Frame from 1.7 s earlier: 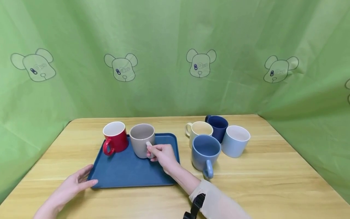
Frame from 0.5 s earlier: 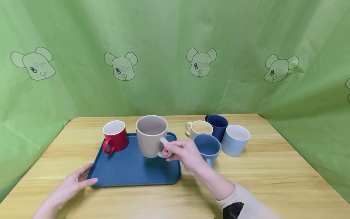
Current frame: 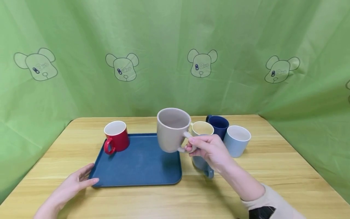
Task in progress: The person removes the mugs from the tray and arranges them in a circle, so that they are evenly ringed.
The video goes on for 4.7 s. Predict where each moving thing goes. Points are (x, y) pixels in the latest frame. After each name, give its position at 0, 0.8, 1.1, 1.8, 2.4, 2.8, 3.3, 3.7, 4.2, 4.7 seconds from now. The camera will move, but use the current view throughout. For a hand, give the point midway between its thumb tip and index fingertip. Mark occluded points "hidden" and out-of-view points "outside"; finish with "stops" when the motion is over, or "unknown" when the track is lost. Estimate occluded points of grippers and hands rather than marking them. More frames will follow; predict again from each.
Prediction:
beige mug: (173, 130) (227, 122) (242, 129) (251, 151) (253, 158) stops
right hand: (196, 141) (251, 138) (266, 143) (271, 167) (272, 172) (271, 174) (271, 174) (274, 170) (272, 149) (240, 125)

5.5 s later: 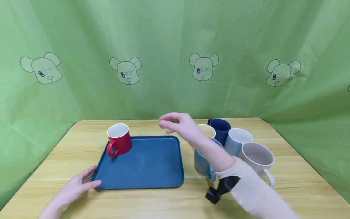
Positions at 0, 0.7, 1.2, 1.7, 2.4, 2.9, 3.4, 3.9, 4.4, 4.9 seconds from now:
red mug with white interior: (119, 139) (119, 139) (119, 139) (120, 138) (120, 140) (130, 141) (158, 125) (219, 127) (247, 150) (242, 164)
right hand: (169, 122) (135, 139) (121, 148) (119, 150) (124, 149) (141, 144) (173, 136) (238, 144) (267, 169) (259, 184)

